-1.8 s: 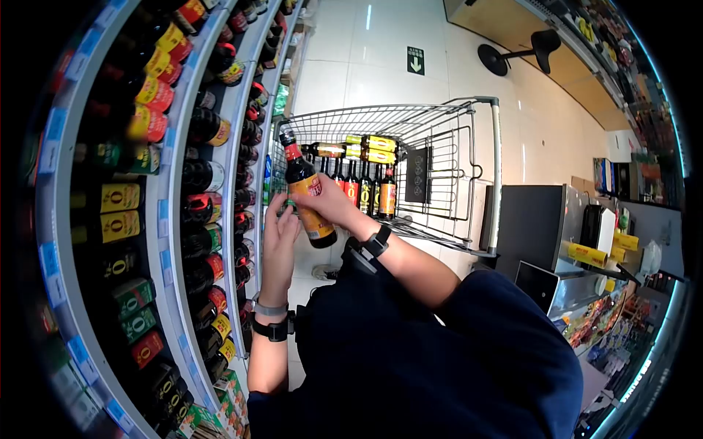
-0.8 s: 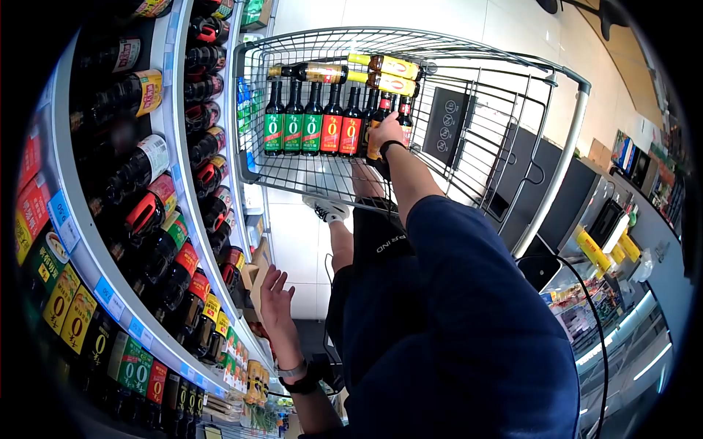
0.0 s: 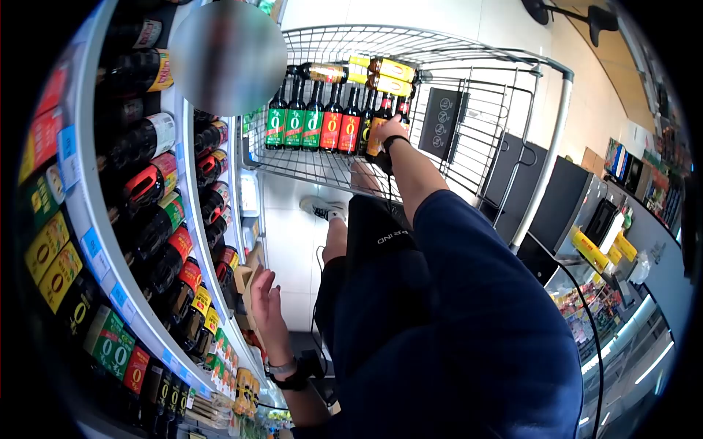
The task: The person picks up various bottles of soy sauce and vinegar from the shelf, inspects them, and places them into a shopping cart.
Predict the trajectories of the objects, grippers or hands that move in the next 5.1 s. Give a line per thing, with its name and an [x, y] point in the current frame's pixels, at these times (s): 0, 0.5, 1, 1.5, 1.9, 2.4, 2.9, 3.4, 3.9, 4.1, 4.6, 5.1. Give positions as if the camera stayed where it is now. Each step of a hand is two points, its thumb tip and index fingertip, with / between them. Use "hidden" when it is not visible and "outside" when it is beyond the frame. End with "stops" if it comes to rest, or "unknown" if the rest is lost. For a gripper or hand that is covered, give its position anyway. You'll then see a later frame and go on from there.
soy sauce bottle with red and white 0 label: hidden outside outside outside outside [206, 422] [233, 360] [303, 129] [355, 119] [355, 121] stops
left hand: [274, 287]/[268, 270] [213, 406]/[198, 399] outside outside outside [233, 433]/[205, 424] [260, 385]/[215, 382] [190, 340]/[159, 325] [257, 314]/[217, 278] [267, 308]/[237, 270] [266, 294]/[256, 270] [268, 296]/[264, 273]
right hand: [379, 123]/[398, 115] [314, 149]/[315, 142] [223, 280]/[217, 261] [241, 277]/[238, 261] [202, 404]/[182, 389] outside/[196, 427] [216, 350]/[211, 326] [294, 115]/[306, 111] [345, 109]/[374, 97] [345, 112]/[371, 99] [345, 120]/[370, 104] [347, 120]/[371, 107]

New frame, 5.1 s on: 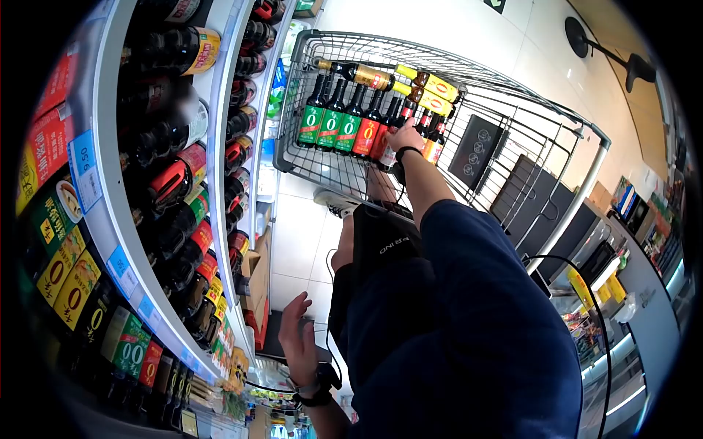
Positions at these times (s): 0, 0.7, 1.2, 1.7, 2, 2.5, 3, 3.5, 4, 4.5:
soy sauce bottle with white and green label: outside outside outside hidden hidden outside outside [242, 417] [358, 151] [373, 133]
left hand: [310, 318]/[304, 294] [285, 352]/[278, 334] outside outside outside outside outside/[222, 437] [276, 369]/[224, 363] [279, 297]/[256, 275] [283, 293]/[271, 276]
right hand: [385, 131]/[411, 122] [389, 130]/[405, 120] [337, 178]/[338, 171] [336, 199]/[340, 172] [306, 254]/[308, 220] outside outside [238, 402]/[216, 383] [351, 123]/[378, 100] [367, 120]/[386, 112]

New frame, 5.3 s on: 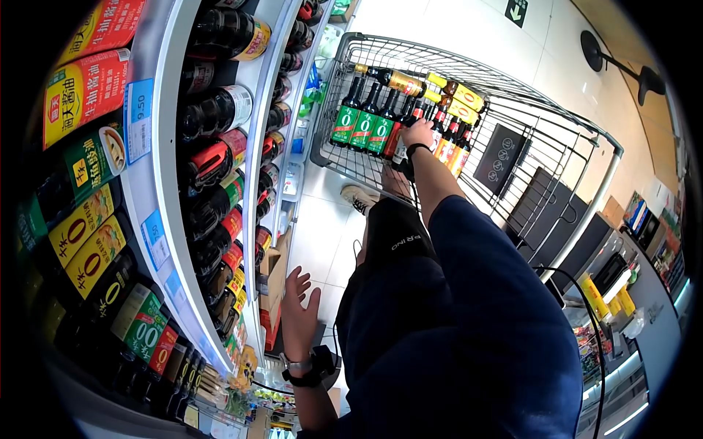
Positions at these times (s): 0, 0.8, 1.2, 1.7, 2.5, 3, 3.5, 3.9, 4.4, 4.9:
soy sauce bottle with white and green label: hidden hidden hidden hidden [251, 412] [273, 385] [298, 299] [375, 124] [388, 128] [393, 126]
left hand: [317, 286]/[300, 266] [316, 339]/[302, 322] [284, 366]/[266, 355] [282, 390]/[265, 387] [285, 409]/[254, 399] [298, 381]/[284, 363] [321, 337]/[281, 300] [287, 303]/[276, 281] [290, 296]/[282, 277] [308, 302]/[297, 280]
right hand: [402, 126]/[419, 122] [406, 145]/[413, 133] [206, 387]/[167, 356] unknown

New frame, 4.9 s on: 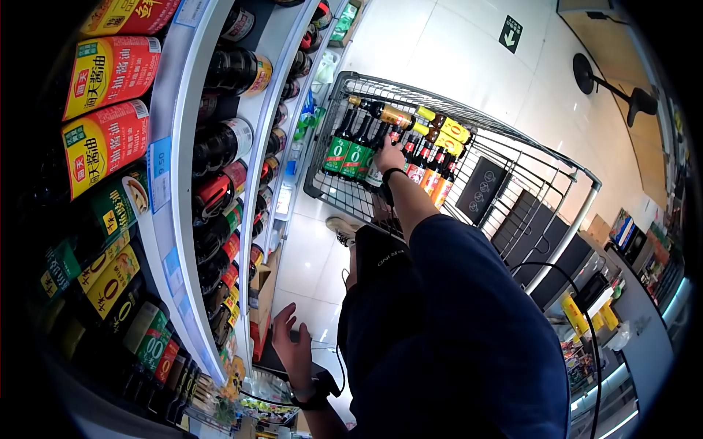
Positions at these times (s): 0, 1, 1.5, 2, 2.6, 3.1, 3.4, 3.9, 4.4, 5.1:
wire shopping cart: [448, 167] [448, 167] [458, 187] [462, 170] [480, 108] [491, 77] stops
soy sauce bottle with white and green label: [381, 160] [424, 77] stops
red-capped soy sauce bottle with yellow and red label: [96, 148] [96, 148] [96, 148] [96, 148] [96, 148] [96, 148] [96, 148] [71, 174] [73, 356] [319, 198]
left hand: [302, 323]/[292, 305] [304, 332]/[299, 317] [301, 353]/[300, 345] [305, 356]/[304, 348] [290, 321]/[281, 306] [268, 313]/[244, 296] [154, 304]/[77, 298] unknown
right hand: [377, 150]/[386, 137] [406, 175]/[415, 158] [414, 250]/[421, 242] [418, 236]/[430, 232] [449, 176]/[459, 170] [471, 140]/[475, 139] [469, 143]/[475, 136] [470, 142]/[470, 128] [482, 84]/[476, 53] [331, 209]/[289, 199]

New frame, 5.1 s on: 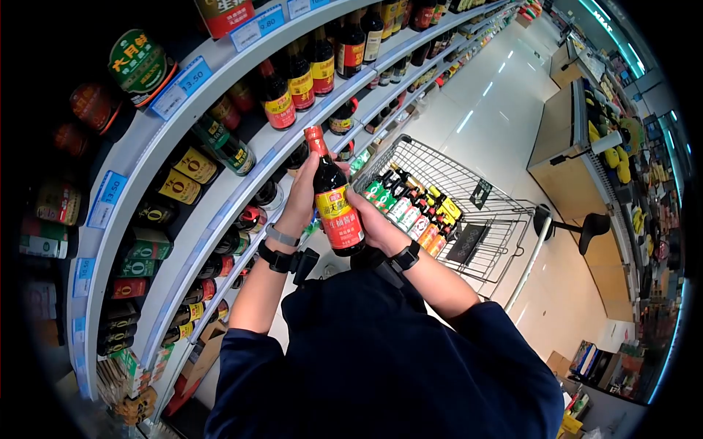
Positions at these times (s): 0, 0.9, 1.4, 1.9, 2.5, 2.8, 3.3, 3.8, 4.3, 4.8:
red-capped soy sauce bottle with yellow and red label: [334, 200] [398, 173] [390, 201] [389, 201] [388, 202] [388, 207] [392, 196] stops
red-capped soy sauce bottle with yellow and red label: [277, 101] [277, 101] [277, 101] [277, 101] [277, 101] [277, 101] [277, 101] [277, 101] [279, 115] [328, 154]
left hand: [313, 148]/[333, 151] [383, 187]/[375, 166] [337, 205]/[330, 193] [334, 204]/[323, 194] [325, 204]/[311, 200] [323, 207]/[310, 199] [313, 187]/[309, 174] [279, 197]/[267, 174] [252, 237]/[241, 212] [329, 184]/[311, 157]
right hand: [344, 188]/[324, 192] [419, 142]/[421, 149] [403, 176]/[409, 180] [398, 176]/[407, 182] [401, 177]/[405, 180] [402, 186]/[405, 187] [376, 158]/[374, 158] [282, 99]/[289, 61] [269, 122]/[272, 101] [322, 112]/[329, 108]

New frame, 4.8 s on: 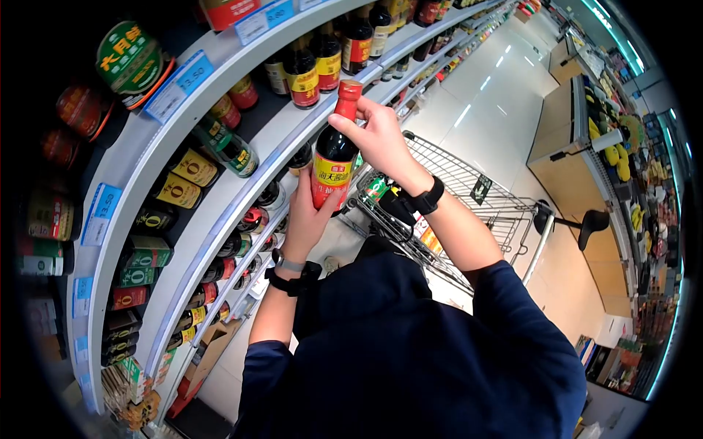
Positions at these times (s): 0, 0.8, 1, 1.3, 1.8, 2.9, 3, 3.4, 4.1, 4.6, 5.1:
wire shopping cart: [450, 211] [450, 211] [450, 211] [450, 211] [450, 211] [450, 211] [450, 211] [451, 213] [448, 204] [452, 203] [484, 182]
red-capped soy sauce bottle with yellow and red label: [335, 156] [395, 160] [403, 163] [395, 177] [384, 183] [383, 184] [385, 182] [385, 182] [385, 182] [385, 182] hidden
gold-capped soy sauce bottle with yellow and red label: [302, 79] [302, 79] [302, 79] [302, 79] [302, 79] [302, 79] [302, 79] [302, 79] [302, 79] [300, 81] [360, 132]
left hand: [338, 189]/[318, 160] [394, 182]/[382, 157] [393, 183]/[385, 161] [377, 189]/[371, 172] [365, 200]/[358, 190] [347, 221]/[344, 207] [346, 222]/[344, 206] [341, 216]/[340, 199] [293, 71]/[278, 59] [313, 67]/[297, 60] [359, 100]/[354, 73]
right hand: [332, 114]/[338, 109] [407, 117]/[407, 121] [417, 130]/[419, 132] [407, 150]/[412, 152] [395, 159]/[402, 161] [397, 167]/[403, 169] [403, 172]/[405, 176] [412, 225]/[415, 227] [419, 232]/[421, 237] [416, 223]/[420, 219] [378, 163]/[372, 114]

